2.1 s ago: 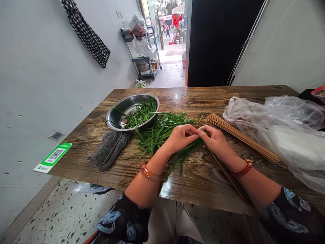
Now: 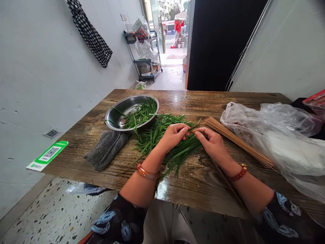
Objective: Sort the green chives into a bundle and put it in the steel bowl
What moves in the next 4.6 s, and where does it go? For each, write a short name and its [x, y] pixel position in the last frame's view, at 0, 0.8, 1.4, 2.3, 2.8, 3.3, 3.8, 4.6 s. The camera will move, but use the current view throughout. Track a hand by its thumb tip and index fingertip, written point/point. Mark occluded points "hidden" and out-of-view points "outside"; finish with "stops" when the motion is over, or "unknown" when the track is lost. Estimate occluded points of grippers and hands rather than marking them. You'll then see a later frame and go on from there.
left hand: [189, 129]/[192, 132] [178, 128]/[179, 125] [177, 125]/[180, 126] [183, 125]/[183, 122] [183, 125]/[186, 122] [184, 125]/[186, 124] [185, 130]/[187, 131] [188, 129]/[188, 132]
right hand: [195, 133]/[193, 134] [195, 134]/[192, 135] [194, 134]/[191, 135] [194, 134]/[191, 135] [194, 134]/[192, 135] [195, 134]/[192, 135] [196, 133]/[193, 133] [199, 131]/[195, 125]

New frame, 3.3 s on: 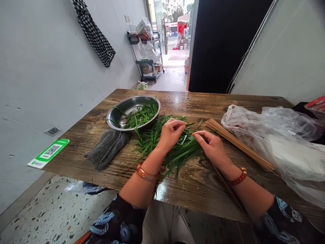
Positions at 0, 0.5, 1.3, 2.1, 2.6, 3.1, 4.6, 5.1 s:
bundle of green chives on a bamboo skewer: [184, 150] [186, 149] [188, 145] [188, 146] [188, 147] stops
left hand: [185, 126]/[187, 126] [186, 131]/[188, 133] [189, 131]/[189, 134] [187, 130]/[188, 130] [188, 128]/[188, 128] [185, 125]/[188, 126] [189, 131]/[190, 132] [191, 134]/[192, 134]
right hand: [196, 136]/[193, 137] [197, 135]/[194, 135] [200, 132]/[196, 126] [199, 133]/[196, 127] [198, 134]/[194, 131] [198, 134]/[194, 131] [201, 133]/[197, 126] [197, 135]/[195, 126]

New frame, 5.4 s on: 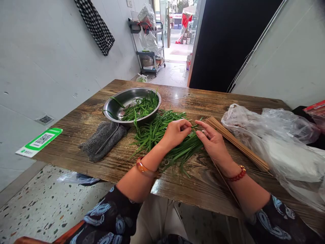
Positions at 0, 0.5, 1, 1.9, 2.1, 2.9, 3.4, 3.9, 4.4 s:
left hand: [191, 130]/[192, 130] [191, 129]/[192, 130] [192, 131]/[193, 132] [197, 137]/[196, 136] [199, 141]/[198, 140] [183, 124]/[184, 127] [182, 134]/[184, 136] [190, 130]/[191, 129] [192, 129]/[190, 130]
right hand: [197, 132]/[194, 122] [197, 132]/[195, 124] [198, 132]/[195, 126] [202, 128]/[198, 130] [197, 131]/[197, 134] [193, 136]/[193, 140] [193, 135]/[193, 139] [196, 133]/[193, 133] [196, 133]/[193, 133]

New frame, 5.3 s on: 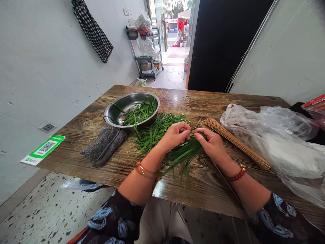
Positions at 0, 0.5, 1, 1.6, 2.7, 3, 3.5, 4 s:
left hand: [192, 132]/[191, 133] [192, 132]/[192, 133] [192, 133]/[192, 135] [188, 126]/[190, 128] [180, 127]/[180, 128] [185, 129]/[187, 129] [191, 135]/[190, 133] [189, 131]/[191, 130]
right hand: [195, 135]/[192, 134] [196, 134]/[192, 134] [196, 134]/[194, 125] [196, 133]/[197, 134] [195, 135]/[193, 135] stops

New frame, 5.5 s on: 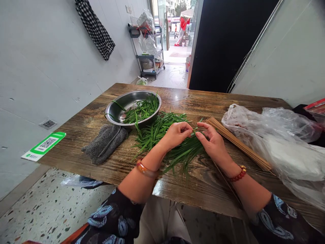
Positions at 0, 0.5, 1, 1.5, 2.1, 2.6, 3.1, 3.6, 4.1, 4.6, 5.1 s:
left hand: [193, 132]/[193, 134] [189, 127]/[191, 130] [180, 126]/[181, 126] [182, 130]/[181, 127] [182, 125]/[186, 125] [188, 130]/[188, 132] [186, 136]/[188, 138] [185, 129]/[190, 129] [186, 131]/[193, 131] stops
right hand: [197, 133]/[197, 125] [196, 133]/[196, 134] [195, 134]/[195, 136] [195, 135]/[194, 136] [196, 134]/[194, 134] [196, 133]/[193, 132] [196, 133]/[193, 132] [197, 133]/[193, 132] [196, 134]/[193, 132] [197, 133]/[194, 132] [197, 133]/[197, 124]

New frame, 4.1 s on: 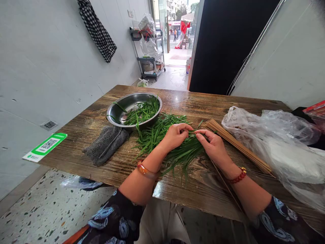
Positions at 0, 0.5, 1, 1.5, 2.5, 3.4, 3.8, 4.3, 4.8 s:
left hand: [187, 133]/[193, 133] [187, 133]/[194, 133] [189, 132]/[194, 132] [189, 133]/[194, 134] [181, 130]/[181, 131] [182, 125]/[182, 126] stops
right hand: [197, 135]/[194, 134] [197, 135]/[194, 134] [197, 135]/[197, 126] [197, 135]/[196, 130] [196, 136]/[195, 136] stops

